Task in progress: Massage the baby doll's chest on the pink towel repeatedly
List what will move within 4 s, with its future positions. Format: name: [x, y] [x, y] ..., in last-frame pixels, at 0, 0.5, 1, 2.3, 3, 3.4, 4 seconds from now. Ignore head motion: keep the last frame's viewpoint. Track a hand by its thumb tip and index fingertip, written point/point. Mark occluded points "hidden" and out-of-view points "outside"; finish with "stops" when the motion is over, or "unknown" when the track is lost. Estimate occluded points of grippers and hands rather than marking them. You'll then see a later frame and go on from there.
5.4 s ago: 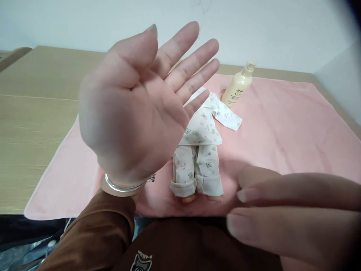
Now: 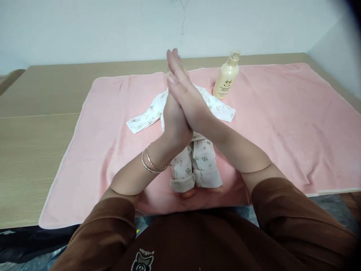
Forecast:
baby doll in white printed pajamas: [195, 140] [195, 140] [195, 140] [187, 133] stops
left hand: [166, 71]/[167, 48] [183, 73]/[188, 43] unknown
right hand: [158, 71]/[158, 50] [185, 74]/[172, 35] [184, 64]/[172, 54] [180, 102]/[183, 89] [177, 105]/[174, 92] stops

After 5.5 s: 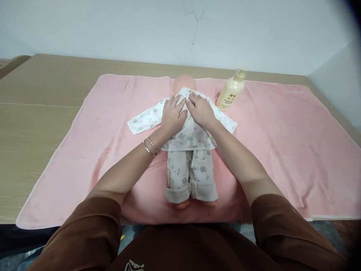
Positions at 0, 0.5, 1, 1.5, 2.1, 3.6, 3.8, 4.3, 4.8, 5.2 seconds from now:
right hand: [186, 98]/[184, 100] [186, 102]/[185, 100] [186, 101]/[185, 96] [187, 105]/[190, 95] [187, 107]/[190, 96] [190, 99]/[190, 98] [187, 108]/[190, 98] [189, 105]/[190, 102] [189, 105]/[189, 100] [188, 101]/[190, 96]

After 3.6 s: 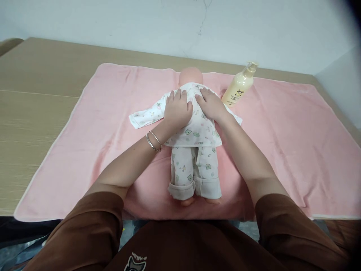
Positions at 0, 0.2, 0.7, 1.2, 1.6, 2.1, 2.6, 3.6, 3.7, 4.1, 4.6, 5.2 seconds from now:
left hand: [189, 102]/[186, 91] [185, 100]/[185, 91] [187, 102]/[189, 96] [187, 102]/[189, 97] [189, 100]/[187, 92] [188, 101]/[188, 93] [185, 98]/[187, 93] [163, 69]/[168, 69] [163, 69]/[168, 68] [158, 79]/[169, 69] [194, 75]/[198, 70] [235, 43]/[236, 54]
right hand: [196, 94]/[196, 93] [192, 103]/[196, 93] [195, 100]/[195, 97] [194, 100]/[194, 95] [194, 96]/[195, 91] [193, 99]/[192, 97] [190, 105]/[186, 93] [188, 101]/[185, 87] [188, 102]/[182, 89] [184, 106]/[180, 94] [197, 119]/[194, 124] [243, 72]/[244, 54]

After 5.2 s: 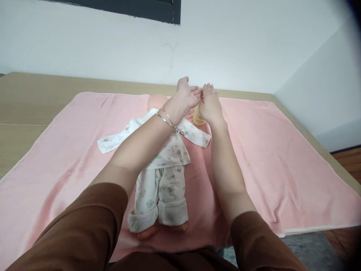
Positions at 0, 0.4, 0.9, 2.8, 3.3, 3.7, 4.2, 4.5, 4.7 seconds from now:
left hand: [190, 77]/[196, 84] [179, 76]/[188, 86] [110, 87]/[141, 88] unknown

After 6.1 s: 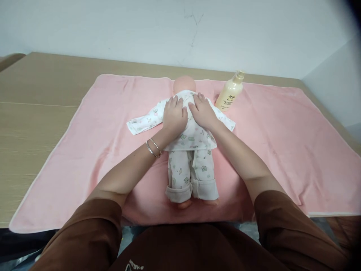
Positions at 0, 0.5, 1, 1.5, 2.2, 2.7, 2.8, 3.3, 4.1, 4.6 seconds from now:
left hand: [187, 106]/[184, 100] [185, 109]/[182, 100] [183, 109]/[181, 104] [185, 109]/[184, 103] [180, 103]/[180, 98] [177, 102]/[178, 104] [180, 105]/[179, 104] [183, 108]/[179, 102] [184, 109]/[181, 101] [182, 106]/[181, 99]
right hand: [189, 105]/[192, 95] [190, 104]/[193, 103] [189, 104]/[191, 101] [190, 103]/[192, 102] [188, 104]/[192, 105] [188, 110]/[191, 115] [190, 105]/[192, 111] [191, 105]/[192, 113] [190, 108]/[189, 106] [189, 103]/[189, 105]

